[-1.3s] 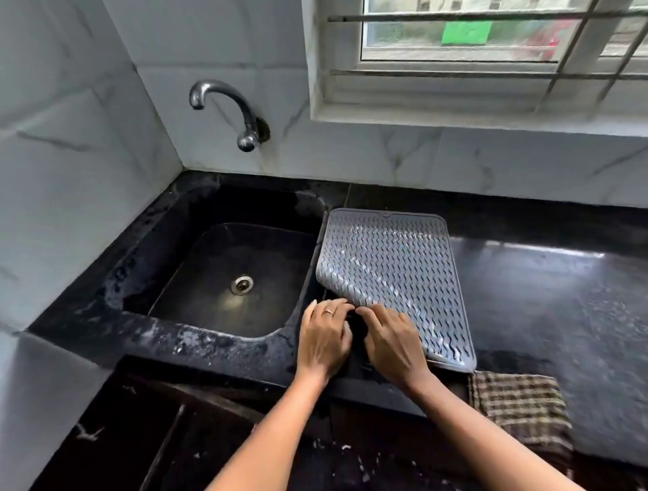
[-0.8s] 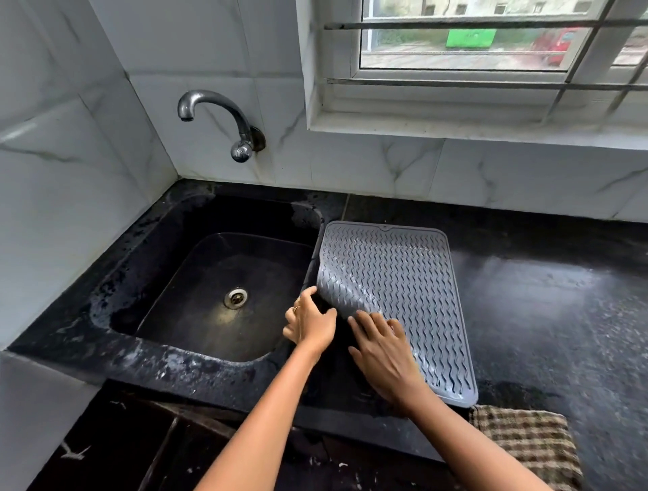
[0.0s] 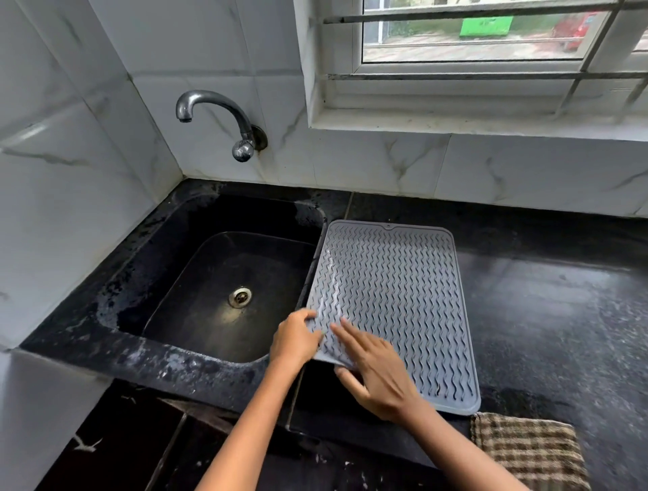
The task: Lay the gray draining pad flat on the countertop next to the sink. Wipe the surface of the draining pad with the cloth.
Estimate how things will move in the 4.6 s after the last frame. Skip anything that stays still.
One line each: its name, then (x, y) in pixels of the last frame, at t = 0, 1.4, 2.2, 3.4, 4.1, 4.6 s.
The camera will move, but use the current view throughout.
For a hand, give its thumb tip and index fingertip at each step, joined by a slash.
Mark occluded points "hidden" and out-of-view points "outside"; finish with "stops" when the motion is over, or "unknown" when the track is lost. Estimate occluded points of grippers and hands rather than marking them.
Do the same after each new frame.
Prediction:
brown checkered cloth: (532, 453) (505, 455) (467, 452) (409, 314) (410, 307) (416, 283)
left hand: (320, 331)/(316, 311) (515, 433)/(500, 412) (466, 416)/(469, 424) (413, 312)/(392, 289) (421, 279)/(426, 285) (408, 239)/(411, 247)
right hand: (337, 367)/(332, 322) (529, 449)/(524, 421) (524, 446)/(518, 438) (433, 313)/(414, 288) (424, 257)/(412, 258) (418, 254)/(411, 249)

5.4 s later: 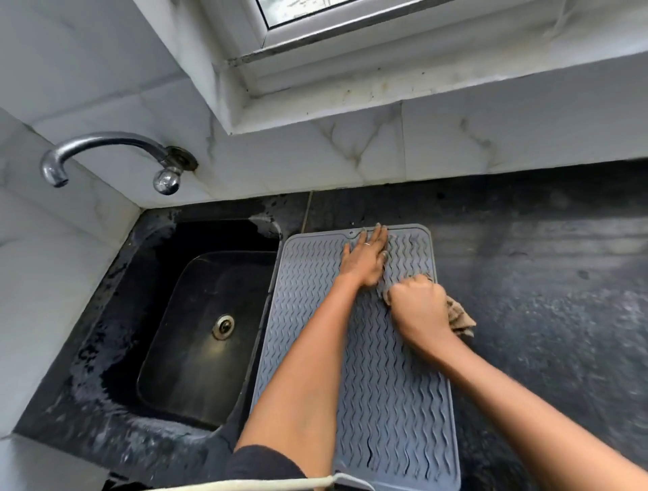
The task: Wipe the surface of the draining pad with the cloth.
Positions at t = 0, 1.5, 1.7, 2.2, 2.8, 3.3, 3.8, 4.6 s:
brown checkered cloth: (437, 309) (413, 308) (422, 257) (427, 344) (427, 339) (424, 313) (433, 317) (452, 469)
left hand: (383, 251)/(384, 227) (373, 279)/(367, 252) (373, 312)/(367, 276) (373, 309)/(367, 276) (372, 350)/(360, 305) (382, 359)/(376, 317) (383, 396)/(371, 342) (370, 434)/(351, 391)
right hand: (406, 311)/(405, 307) (400, 300)/(388, 303) (405, 256)/(401, 230) (411, 337)/(403, 341) (408, 344)/(406, 344) (410, 322)/(401, 304) (411, 318)/(399, 298) (429, 482)/(421, 467)

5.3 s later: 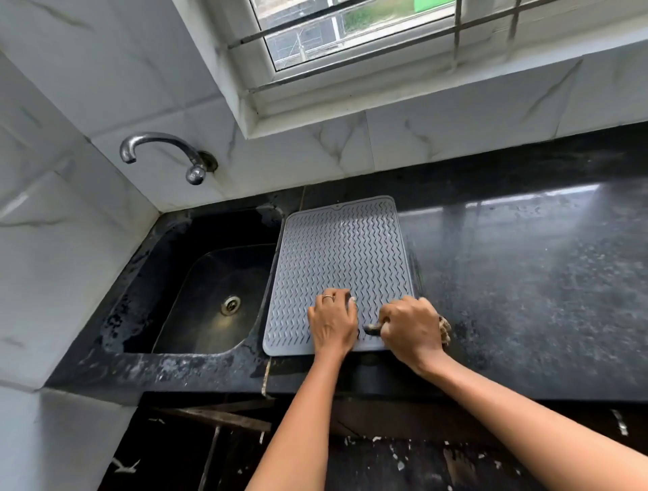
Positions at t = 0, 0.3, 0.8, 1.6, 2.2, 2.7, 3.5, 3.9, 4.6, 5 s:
brown checkered cloth: (410, 326) (376, 220) (368, 213) (376, 230) (394, 189) (374, 224) (369, 249) (373, 223) (376, 240) (379, 311)
left hand: (351, 297)/(346, 291) (335, 238)/(329, 231) (340, 220)/(336, 207) (338, 222)/(335, 205) (337, 220)/(333, 205) (338, 222)/(333, 205) (335, 242)/(330, 229) (336, 274)/(327, 254) stops
right hand: (390, 318)/(385, 330) (364, 212)/(359, 218) (354, 223)/(356, 224) (358, 230)/(357, 236) (370, 194)/(370, 196) (354, 231)/(355, 237) (348, 238)/(345, 242) (356, 227)/(349, 221) (354, 245)/(345, 236) (366, 316)/(360, 324)

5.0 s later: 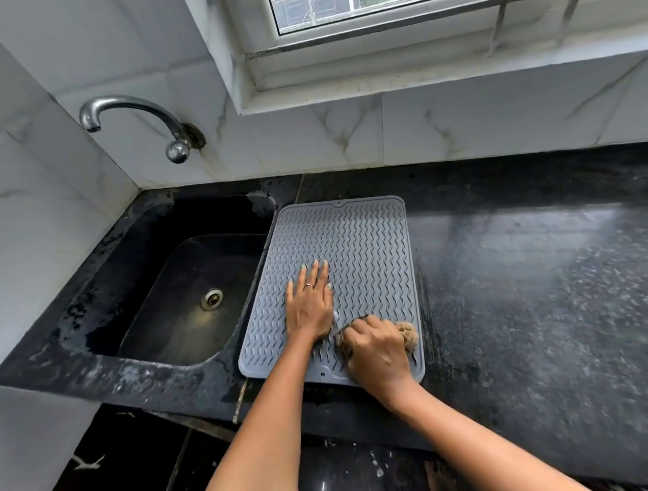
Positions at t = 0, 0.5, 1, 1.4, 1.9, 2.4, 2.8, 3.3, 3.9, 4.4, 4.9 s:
brown checkered cloth: (379, 339) (380, 313) (381, 323) (391, 366) (411, 343) (364, 292) (353, 260) (357, 222) (375, 201) (349, 226) (355, 213)
left hand: (328, 283)/(322, 259) (326, 321)/(321, 293) (319, 335)/(313, 308) (322, 337)/(314, 308) (323, 337)/(314, 307) (323, 272)/(344, 284) (351, 228)/(338, 243) (319, 215)/(327, 212) (317, 223)/(311, 202) (313, 222)/(314, 204) (315, 230)/(312, 213)
right hand: (363, 344)/(355, 352) (362, 327)/(346, 321) (354, 327)/(339, 316) (351, 368)/(349, 374) (384, 365)/(383, 372) (362, 269)/(351, 274) (370, 224)/(377, 220) (351, 209)/(349, 204) (369, 211)/(364, 211) (330, 234)/(329, 235) (332, 214)/(330, 204)

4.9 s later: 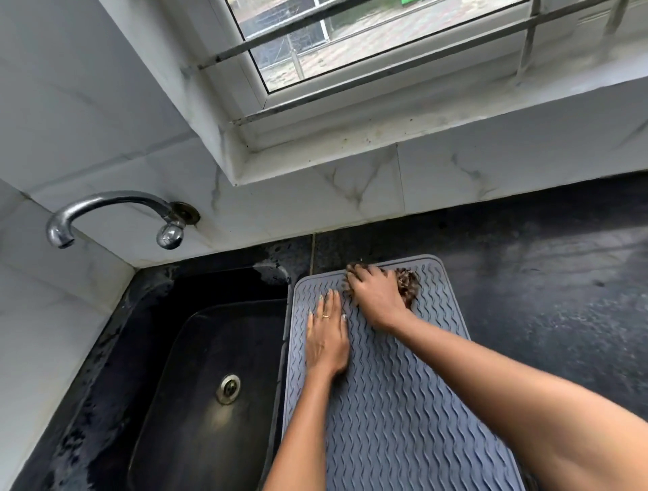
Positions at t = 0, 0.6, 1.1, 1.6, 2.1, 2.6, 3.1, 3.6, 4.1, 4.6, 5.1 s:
brown checkered cloth: (385, 283) (382, 271) (393, 362) (401, 396) (397, 356) (389, 335) (401, 394) outside outside (378, 403) (344, 283)
left hand: (341, 312)/(334, 288) (348, 344)/(332, 313) (347, 349)/(332, 317) (342, 361)/(331, 329) (338, 400)/(329, 361) (344, 432)/(327, 389) (345, 448)/(327, 398) (344, 446)/(326, 406) (337, 463)/(324, 419) (308, 370)/(305, 379) (293, 302)/(297, 282)
right hand: (358, 289)/(353, 274) (365, 280)/(353, 258) (368, 349)/(365, 358) (375, 408)/(372, 421) (378, 379)/(375, 375) (369, 350)/(359, 336) (370, 391)/(372, 398) outside outside (364, 379)/(362, 369) (332, 309)/(322, 294)

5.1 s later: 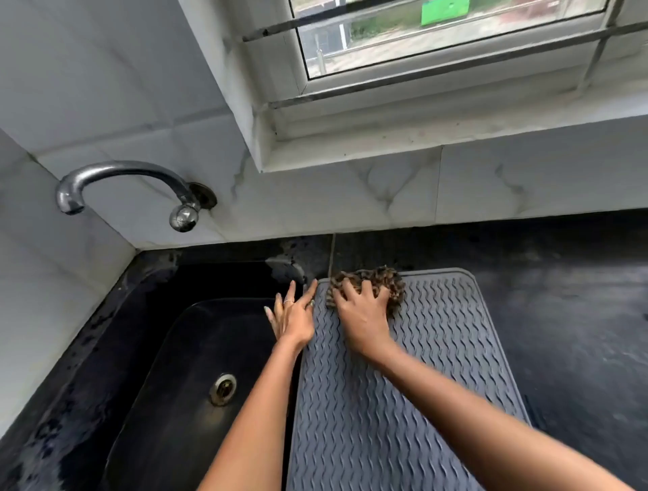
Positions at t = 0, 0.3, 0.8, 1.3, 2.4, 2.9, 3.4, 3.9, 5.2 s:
brown checkered cloth: (368, 289) (365, 336) (359, 328) (356, 287) (334, 278) (318, 371) (342, 381) (370, 292) (380, 319)
left hand: (309, 302)/(313, 282) (312, 298)/(315, 282) (309, 302)/(316, 273) (308, 303)/(315, 279) (306, 287)/(302, 282) (315, 286)/(313, 279) (314, 287)/(313, 274) (332, 304)/(335, 279) (328, 352)/(329, 320)
right hand: (352, 315)/(342, 298) (337, 323)/(333, 324) (340, 344)/(340, 345) (344, 286)/(335, 283) (324, 287)/(313, 269) (301, 365)/(302, 359) (326, 422)/(315, 411) (353, 305)/(347, 305) (356, 329)/(348, 314)

